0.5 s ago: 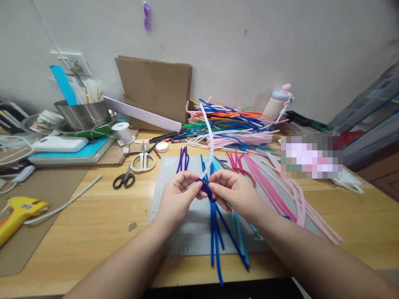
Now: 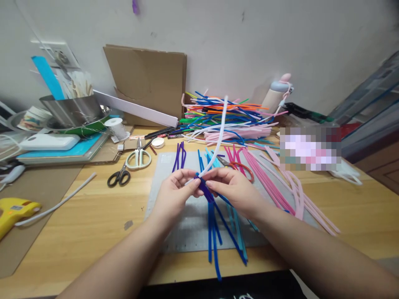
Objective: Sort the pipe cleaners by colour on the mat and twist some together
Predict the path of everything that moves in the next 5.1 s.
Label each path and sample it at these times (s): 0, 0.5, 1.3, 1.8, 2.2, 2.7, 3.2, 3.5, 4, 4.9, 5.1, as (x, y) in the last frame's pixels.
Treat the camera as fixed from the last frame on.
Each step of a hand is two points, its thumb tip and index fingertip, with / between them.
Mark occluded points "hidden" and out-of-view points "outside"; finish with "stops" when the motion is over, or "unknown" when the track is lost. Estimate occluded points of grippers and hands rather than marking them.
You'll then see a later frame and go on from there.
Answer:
white pipe cleaner with purple twist: (219, 143) (230, 150) (234, 152) (222, 148) (226, 151) (227, 149) (234, 146) (226, 152) (226, 154) (280, 184) (244, 158)
blue pipe cleaner: (200, 178) (201, 179) (201, 180) (203, 180) (202, 181) (203, 180) (204, 179) (204, 179) (205, 181) (217, 158) (209, 165)
left hand: (203, 180)/(197, 177) (205, 183)/(198, 181) (207, 183)/(200, 181) (204, 180)/(198, 179) (206, 183)/(200, 178) (208, 186)/(204, 178) (205, 182)/(202, 179) (207, 184)/(203, 180) (206, 184)/(202, 183) (205, 186)/(202, 186) (205, 188)/(202, 187)
right hand: (205, 184)/(203, 180) (202, 186)/(201, 183) (202, 186)/(201, 184) (205, 185)/(207, 184) (204, 183)/(207, 186) (206, 182)/(209, 184) (205, 180)/(207, 183) (204, 181)/(206, 185) (204, 183)/(206, 187) (211, 189)/(210, 192) (205, 193)/(205, 195)

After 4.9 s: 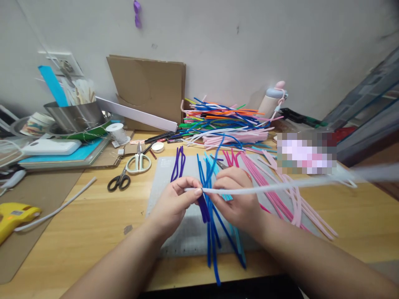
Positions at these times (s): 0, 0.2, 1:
white pipe cleaner with purple twist: (274, 187) (240, 163) (250, 182)
blue pipe cleaner: (214, 162) (207, 170) (211, 132)

